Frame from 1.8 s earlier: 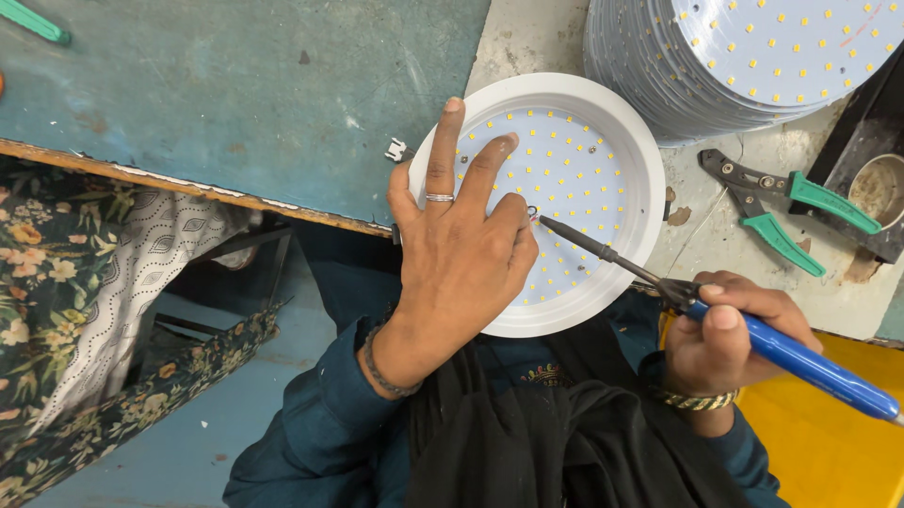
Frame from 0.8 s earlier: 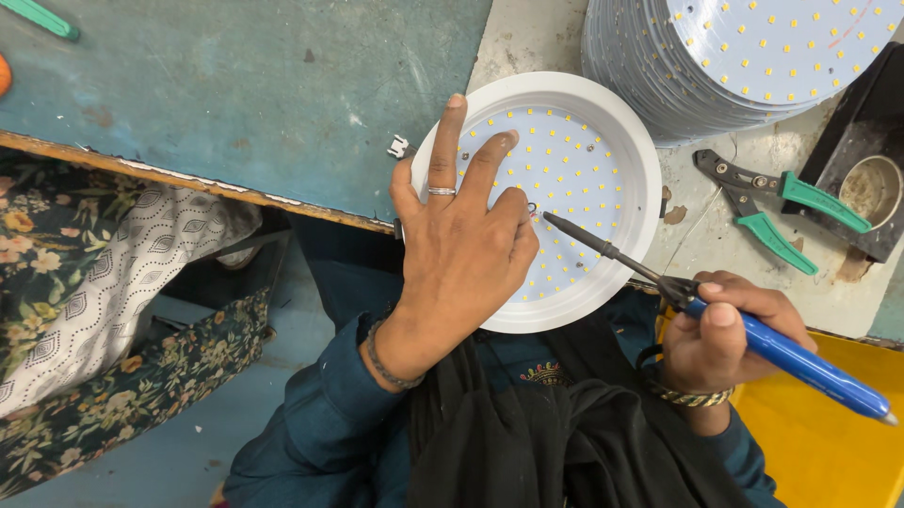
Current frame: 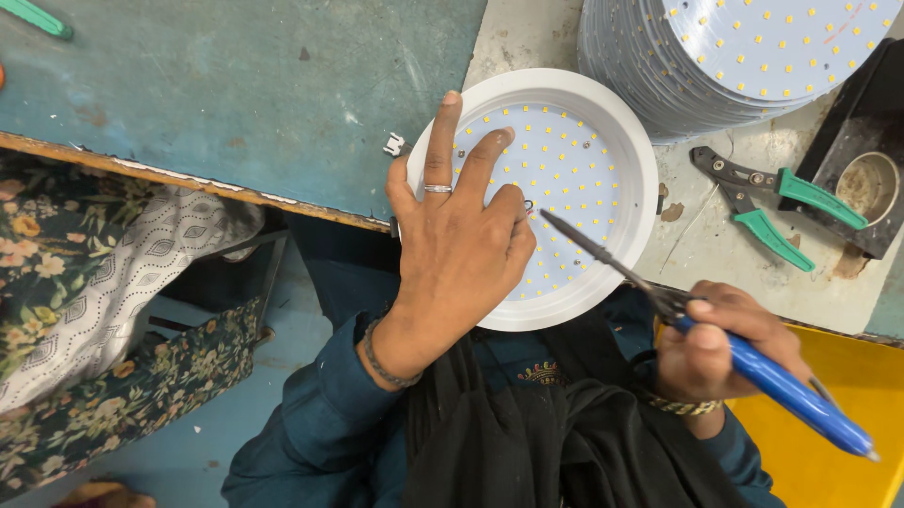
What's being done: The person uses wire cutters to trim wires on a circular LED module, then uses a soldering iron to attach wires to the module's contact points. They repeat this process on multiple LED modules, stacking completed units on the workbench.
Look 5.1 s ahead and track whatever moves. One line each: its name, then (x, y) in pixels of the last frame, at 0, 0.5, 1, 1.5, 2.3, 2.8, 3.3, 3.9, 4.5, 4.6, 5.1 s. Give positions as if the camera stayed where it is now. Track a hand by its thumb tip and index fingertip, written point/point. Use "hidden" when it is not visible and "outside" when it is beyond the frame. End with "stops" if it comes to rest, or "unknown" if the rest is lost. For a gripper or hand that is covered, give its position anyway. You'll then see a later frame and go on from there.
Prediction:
blue soldering iron: (699, 330) (694, 326) (680, 329) (713, 337) (827, 367) (901, 398) outside outside outside outside outside
white round LED lamp housing: (531, 199) (532, 200) (532, 199) (538, 202) outside outside outside stops
stack of round LED boards: (734, 52) (734, 52) (734, 52) (734, 52) (734, 52) (734, 52) (738, 95) (744, 160) (781, 201) stops
round LED board: (778, 31) (778, 31) (778, 31) (778, 31) (778, 31) (778, 31) (776, 85) (773, 162) (797, 200) stops
left hand: (518, 219)/(504, 222) (517, 218)/(502, 223) (516, 216)/(501, 222) (521, 220)/(505, 224) outside outside unknown
right hand: (714, 324)/(713, 306) (697, 322)/(705, 311) (679, 321)/(680, 302) (728, 336)/(733, 317) (877, 411)/(870, 374) outside outside outside outside outside outside

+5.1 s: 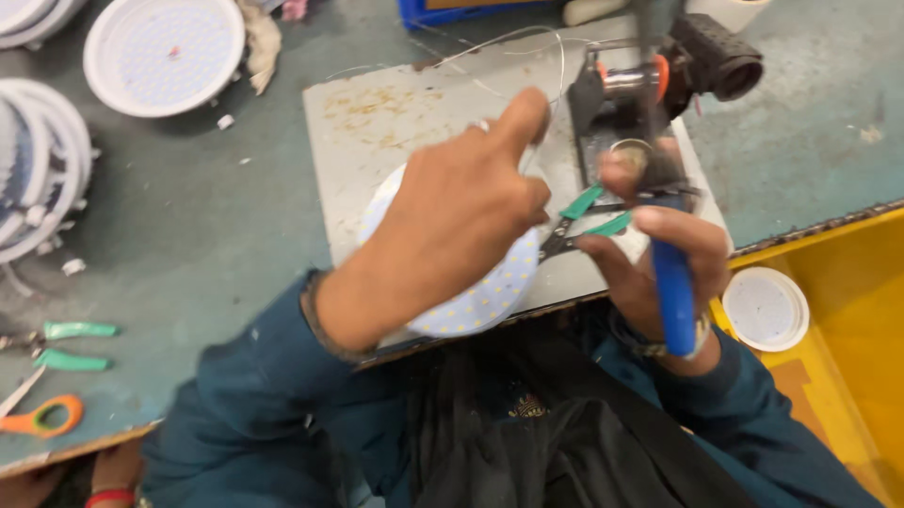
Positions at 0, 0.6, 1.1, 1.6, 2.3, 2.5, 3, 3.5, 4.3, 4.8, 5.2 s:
blue soldering iron: (664, 198) (509, 228) (542, 219) (643, 172) (583, 195) (585, 196) (595, 206) (575, 218) (628, 187) (632, 173) (594, 197)
solder wire: (554, 92) (408, 267) (417, 286) (357, 311) (355, 306) (359, 303) (359, 311) (365, 310) (282, 260) (276, 103) (245, 291)
round LED board: (463, 277) (463, 277) (463, 277) (463, 277) (463, 277) (463, 277) (463, 277) (463, 277) (351, 276) (317, 123) (279, 145)
left hand: (527, 214)/(510, 205) (372, 276)/(365, 264) (402, 298)/(392, 288) (366, 314)/(352, 311) (363, 314)/(349, 312) (369, 311)/(356, 306) (367, 317)/(354, 313) (375, 315)/(362, 309) (248, 299)/(254, 301) (269, 148)/(275, 150) (346, 290)/(336, 289)
right hand: (593, 247)/(650, 225) (478, 254)/(496, 247) (516, 244)/(534, 240) (696, 189)/(692, 148) (591, 182)/(591, 179) (592, 185)/(593, 181) (618, 186)/(620, 186) (583, 208)/(584, 199) (668, 167)/(660, 172) (679, 154)/(667, 161) (628, 175)/(624, 180)

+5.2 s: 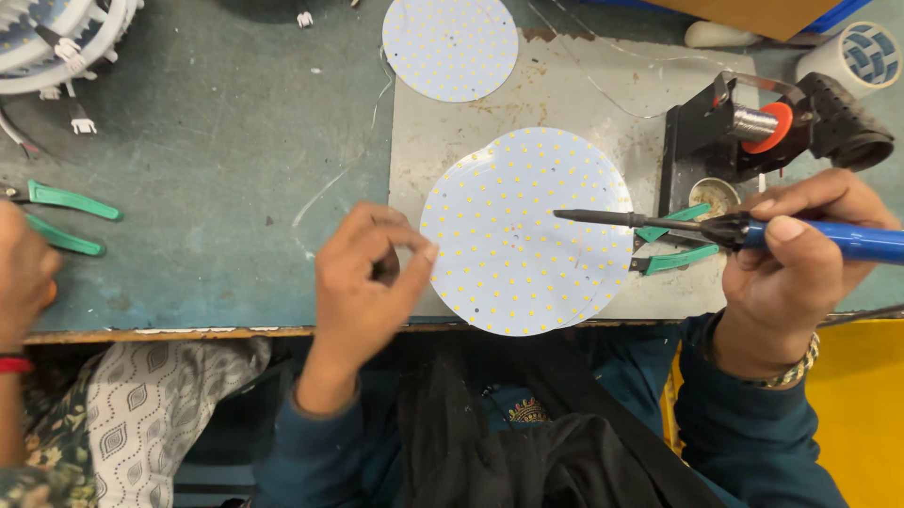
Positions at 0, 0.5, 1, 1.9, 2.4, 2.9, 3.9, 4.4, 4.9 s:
blue soldering iron: (734, 231) (695, 233) (692, 234) (678, 250) (721, 241) (775, 209) (724, 237) (735, 237) (744, 242)
solder wire: (318, 212) (436, 270) (456, 256) (461, 266) (425, 292) (377, 151) (497, 238) (520, 229) (537, 245)
round LED board: (521, 234) (521, 234) (521, 234) (521, 234) (505, 247) (410, 31) (440, 55) stops
left hand: (426, 245)/(415, 240) (434, 273)/(420, 273) (450, 262)/(438, 260) (457, 270)/(446, 268) (417, 290)/(415, 287) (370, 32)/(374, 32) (490, 243)/(480, 243) (511, 234)/(503, 231) (530, 252)/(519, 247)
right hand: (798, 222)/(773, 224) (720, 227)/(712, 215) (724, 226)/(717, 218) (700, 240)/(695, 232) (794, 236)/(772, 242) (878, 219)/(847, 223) (737, 226)/(725, 223) (773, 227)/(750, 226) (782, 232)/(763, 232)

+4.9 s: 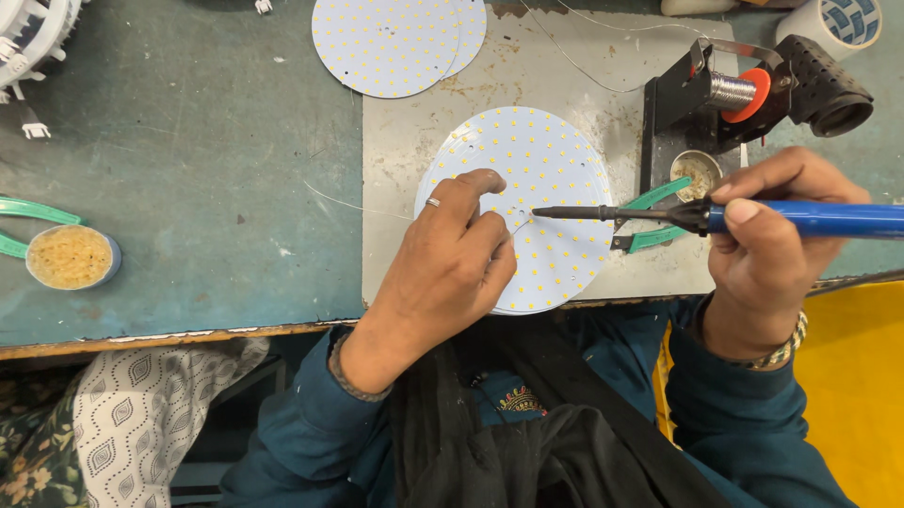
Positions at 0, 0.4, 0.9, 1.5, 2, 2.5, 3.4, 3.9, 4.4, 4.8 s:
blue soldering iron: (716, 217) (709, 217) (743, 210) (756, 195) (725, 200) (700, 210) (696, 216) (609, 254) (686, 186) (759, 182)
solder wire: (511, 234) (511, 228) (433, 267) (345, 161) (476, 225) (492, 232) (501, 223) (571, 298) (499, 300) (480, 310)
round LED board: (516, 209) (516, 209) (516, 214) (369, 2) (337, 44) stops
left hand: (506, 242)/(493, 238) (505, 234)/(494, 232) (432, 271)/(426, 264) (345, 33)/(348, 38) (479, 229)/(471, 225) (482, 247)/(462, 253) (486, 237)/(475, 245) (560, 310)/(556, 302) (481, 314)/(475, 306) (469, 327)/(462, 322)
right hand: (752, 205)/(735, 206) (735, 205)/(722, 199) (816, 198)/(790, 202) (837, 185)/(811, 191) (763, 191)/(745, 190) (716, 203)/(701, 199) (729, 203)/(712, 197) (577, 309)/(610, 282) (634, 260)/(703, 224) (850, 224)/(801, 181)

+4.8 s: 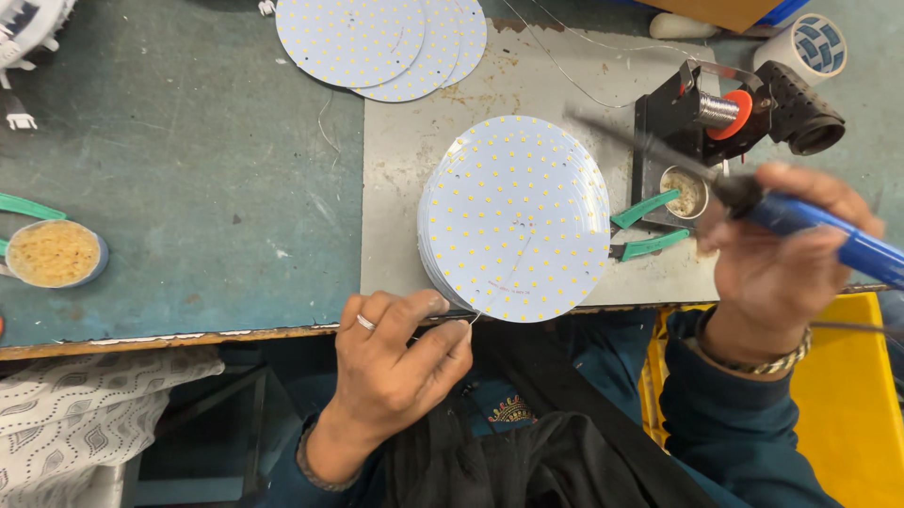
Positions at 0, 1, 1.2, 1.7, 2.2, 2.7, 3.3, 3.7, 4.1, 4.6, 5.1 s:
blue soldering iron: (744, 198) (700, 233) (722, 226) (765, 222) (755, 218) (733, 232) (692, 226) (685, 226) (681, 228) (674, 224) (669, 224)
solder wire: (476, 316) (480, 299) (470, 313) (471, 305) (266, 40) (368, 156) (462, 266) (464, 267) (474, 258) (462, 260) (470, 244)
round LED board: (517, 219) (517, 219) (517, 219) (521, 230) (376, 34) (365, 35) stops
left hand: (464, 333)/(458, 328) (473, 309)/(466, 303) (461, 318)/(451, 314) (439, 321)/(436, 315) (256, 96)/(261, 104) (375, 144)/(372, 147) (453, 271)/(445, 267) (456, 272)/(450, 267) (463, 264)/(457, 260) (453, 267)/(446, 261) (460, 251)/(453, 250)
right hand: (828, 239)/(781, 198) (726, 221)/(710, 223) (779, 210)/(756, 219) (803, 211)/(777, 218) (832, 210)/(799, 224) (793, 220)/(761, 232) (719, 212)/(706, 214) (709, 214)/(695, 215) (711, 215)/(697, 218) (692, 214)/(679, 217) (685, 214)/(671, 213)

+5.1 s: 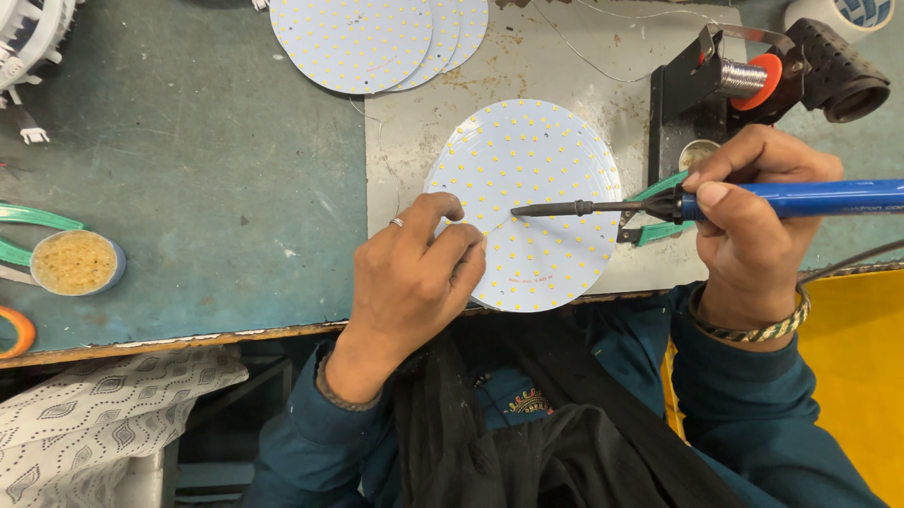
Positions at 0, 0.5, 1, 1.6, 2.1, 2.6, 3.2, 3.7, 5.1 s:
blue soldering iron: (706, 203) (732, 193) (785, 171) (717, 190) (706, 183) (706, 184) (728, 178) (732, 175) (788, 141)
solder wire: (486, 236) (392, 297) (421, 264) (455, 228) (483, 222) (496, 209) (502, 208) (515, 195) (344, 139)
round LED board: (523, 206) (478, 240) outside (316, 19) stops
round LED board: hidden (539, 205) (539, 205) (539, 205) (539, 205) (539, 205) (539, 205) (539, 205) (440, 165)
left hand: (476, 243)/(468, 243) (378, 301)/(376, 301) outside/(234, 9) (455, 231)/(446, 229) (472, 225)/(463, 231) (486, 212)/(478, 213) (497, 213)/(486, 210) (508, 204)/(500, 199) (336, 140)/(339, 144)
right hand: (725, 192)/(709, 191) (808, 175)/(778, 189) (876, 174)/(842, 188) (778, 174)/(752, 180) (733, 164)/(718, 167) (711, 168)/(697, 179) (735, 158)/(716, 169) (740, 154)/(721, 167) (894, 141)/(863, 158)

